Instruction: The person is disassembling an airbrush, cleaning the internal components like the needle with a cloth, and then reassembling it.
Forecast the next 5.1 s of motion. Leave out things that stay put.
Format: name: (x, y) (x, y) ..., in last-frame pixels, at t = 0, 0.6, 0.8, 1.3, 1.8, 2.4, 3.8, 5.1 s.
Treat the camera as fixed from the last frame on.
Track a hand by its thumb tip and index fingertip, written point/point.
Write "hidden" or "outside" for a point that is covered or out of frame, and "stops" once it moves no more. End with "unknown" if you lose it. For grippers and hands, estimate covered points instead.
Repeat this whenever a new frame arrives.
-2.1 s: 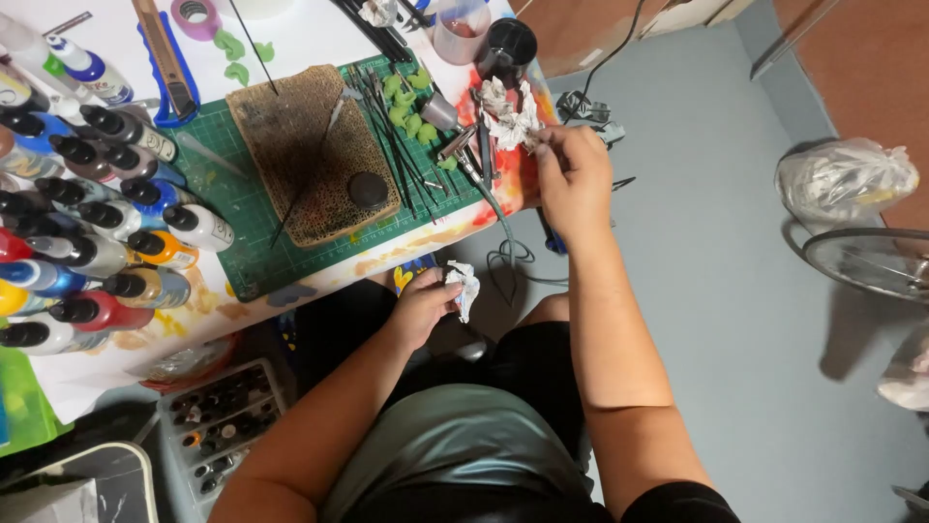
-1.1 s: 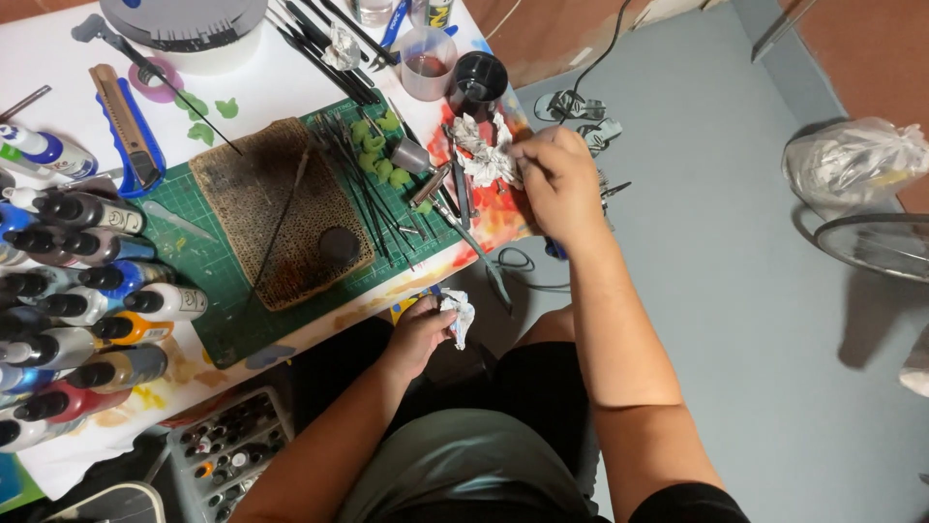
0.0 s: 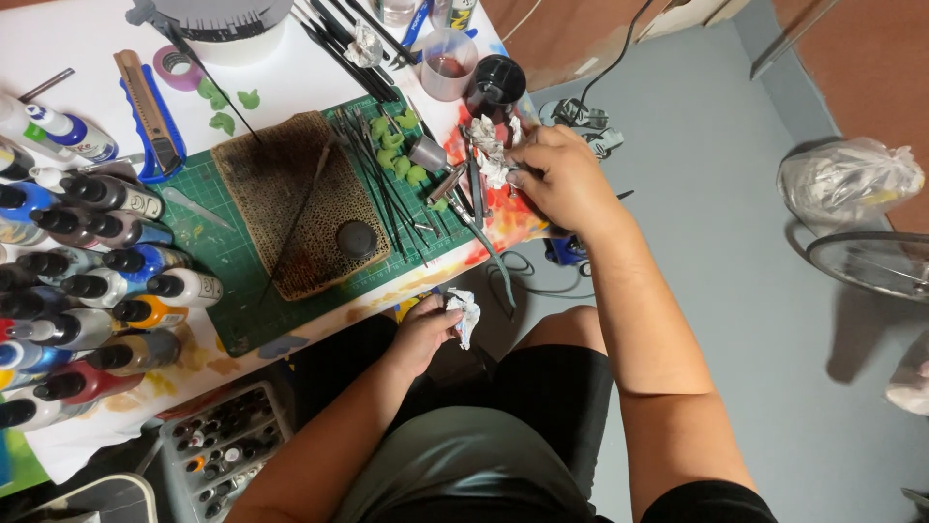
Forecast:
crumpled white tissue with blue stain: (463, 314) (465, 316) (482, 321) (498, 321) (501, 347) (487, 334) (515, 318) (512, 316)
thin metal airbrush needle guide: (512, 167) (553, 144) (545, 254) (520, 338) (519, 346) (515, 342) hidden (543, 313)
left hand: (464, 311)/(458, 310) (469, 314)/(462, 313) (481, 320)/(477, 312) (496, 326)/(492, 313) (504, 343)/(496, 330) (497, 334)/(483, 318) (517, 327)/(511, 319) (522, 323)/(517, 311)
right hand: (510, 176)/(512, 160) (547, 155)/(552, 139) (531, 258)/(542, 247) (512, 337)/(518, 327) (512, 355)/(526, 318) (501, 356)/(509, 326) (547, 322)/(540, 322) (542, 311)/(548, 288)

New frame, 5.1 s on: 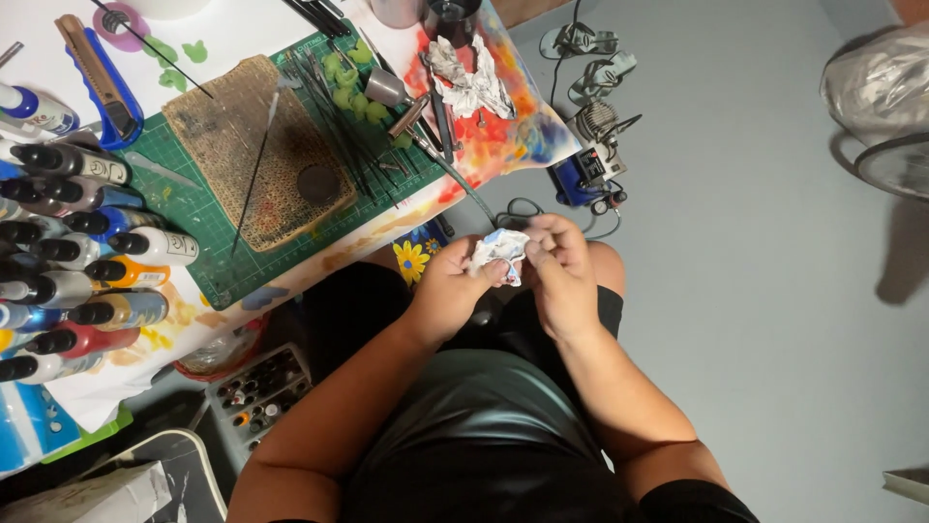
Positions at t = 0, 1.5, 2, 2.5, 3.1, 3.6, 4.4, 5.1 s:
crumpled white tissue with blue stain: (499, 254) (508, 252) (467, 106) outside (407, 48) stops
thin metal airbrush needle guide: (531, 248) (553, 257) (555, 230) (569, 240) (504, 237) (449, 208) (458, 184) (467, 163)
left hand: (508, 260)/(504, 248) (510, 263)/(500, 243) (452, 128)/(452, 111) (379, 43)/(402, 33) (487, 262)/(482, 255) (410, 239)/(408, 237) (351, 124)/(353, 155) (391, 152)/(375, 137)
right hand: (530, 246)/(535, 222) (543, 254)/(559, 254) (556, 224)/(563, 219) (571, 233)/(573, 238) (509, 233)/(517, 226) (447, 204)/(447, 197) (417, 165)/(419, 167) (470, 159)/(468, 163)

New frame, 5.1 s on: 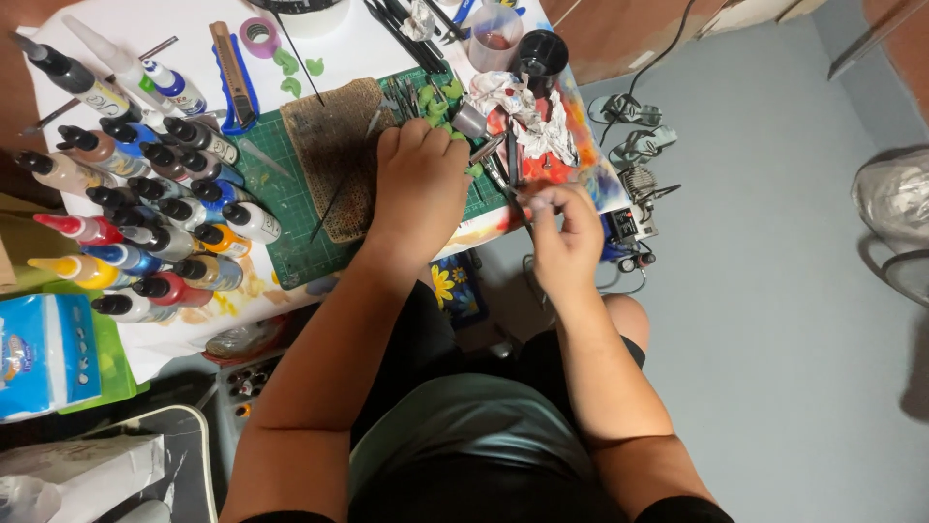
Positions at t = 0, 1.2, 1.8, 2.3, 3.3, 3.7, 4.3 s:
silver airbrush with paint cup: (482, 142) (510, 148) (531, 183) (541, 177) (551, 217) (582, 245) (603, 274)
thin metal airbrush needle guide: (534, 200) (531, 183) (563, 213) (574, 207) (601, 276) (635, 300) (658, 318)
left hand: (465, 180)/(456, 165) (520, 171)/(501, 172) (536, 198)/(537, 192) (537, 202)/(541, 199) (554, 221)/(565, 236) (581, 253)/(595, 263) (617, 291)/(628, 293)
right hand: (538, 198)/(535, 201) (551, 179)/(544, 185) (583, 216)/(574, 213) (591, 209)/(582, 208) (626, 282)/(618, 282) (654, 308)/(646, 311) (663, 316)/(657, 313)

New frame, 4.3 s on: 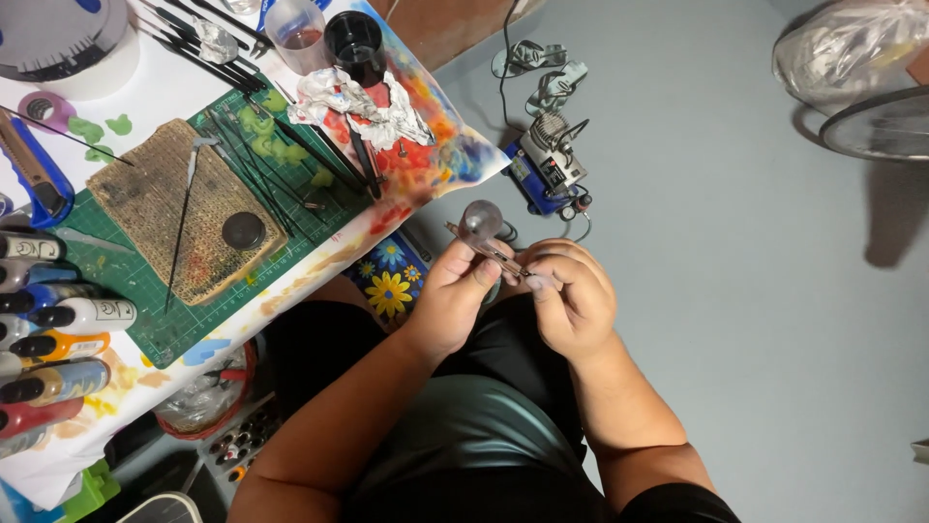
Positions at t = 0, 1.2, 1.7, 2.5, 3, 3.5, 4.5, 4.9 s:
silver airbrush with paint cup: (483, 244) (474, 234) (460, 236) (465, 247) (465, 254) (456, 294) stops
thin metal airbrush needle guide: (531, 276) (522, 251) (509, 268) (509, 280) (502, 275) (498, 304) stops
left hand: (498, 258)/(512, 256) (498, 258)/(504, 245) (494, 254)/(498, 249) (472, 265)/(500, 254) (479, 266)/(503, 267) (473, 294)/(491, 293) stops
right hand: (533, 274)/(531, 271) (535, 254)/(529, 246) (514, 278)/(524, 255) (518, 284)/(524, 281) (511, 282)/(515, 276) (515, 313)/(517, 308) (506, 307)/(507, 299) (497, 304)/(506, 299)

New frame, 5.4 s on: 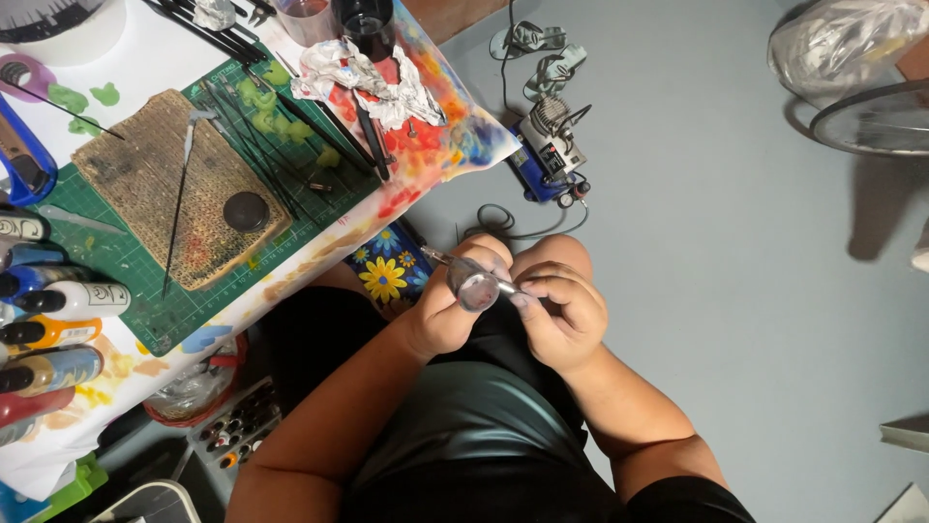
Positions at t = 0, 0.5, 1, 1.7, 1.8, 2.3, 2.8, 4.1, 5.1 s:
silver airbrush with paint cup: (476, 282) (479, 225) (512, 214) (480, 265) hidden hidden hidden (426, 255) (436, 257)
thin metal airbrush needle guide: (509, 289) (511, 264) (531, 261) hidden hidden hidden hidden hidden hidden
thin black stick with gray tip: hidden hidden hidden hidden hidden (468, 254) hidden outside (302, 80)
left hand: (495, 277)/(506, 279) (505, 248)/(508, 251) (525, 230)/(541, 231) (481, 277)/(481, 263) (473, 263)/(474, 250) (436, 240)/(441, 226) (419, 244)/(429, 232) (425, 240)/(430, 230) (430, 241)/(430, 221)
right hand: (514, 290)/(522, 288) (499, 284)/(518, 254) (574, 239)/(567, 224) (473, 221)/(478, 226) (471, 236)/(476, 241) (466, 280)/(466, 284) (461, 260)/(460, 268) (610, 13)/(632, 5) (276, 81)/(295, 86)

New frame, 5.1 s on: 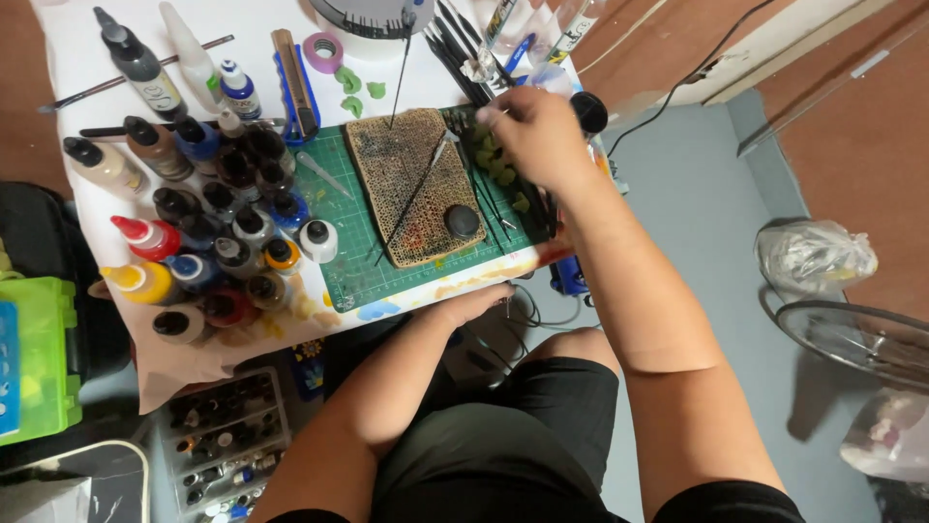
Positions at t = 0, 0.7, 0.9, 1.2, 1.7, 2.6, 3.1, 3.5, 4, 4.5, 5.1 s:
silver airbrush with paint cup: (508, 302) (523, 301) (523, 305) (554, 313) (561, 290) (541, 274) (577, 319) (588, 329) (602, 334) (592, 331) (589, 334)
small metal airbrush trigger: hidden hidden hidden hidden hidden (611, 235) (633, 328) (618, 346) (616, 340) (608, 335) (616, 347)
left hand: (515, 286)/(508, 269) (524, 312)/(518, 319) (527, 319)/(522, 323) (560, 329)/(563, 334) (578, 332)/(578, 323) (546, 291)/(562, 297) (594, 356)/(591, 342) (610, 370)/(600, 353) (626, 376)/(621, 374) (620, 376)/(616, 369) (611, 375)/(607, 359)
right hand: (482, 112)/(487, 121) (607, 226)/(612, 218) (596, 219)/(598, 213) (590, 212)/(591, 206) (582, 204)/(580, 202) (617, 244)/(622, 242) (631, 340)/(643, 331) (633, 356)/(627, 350) (615, 350)/(611, 336) (614, 341)/(615, 331) (616, 357)/(620, 339)

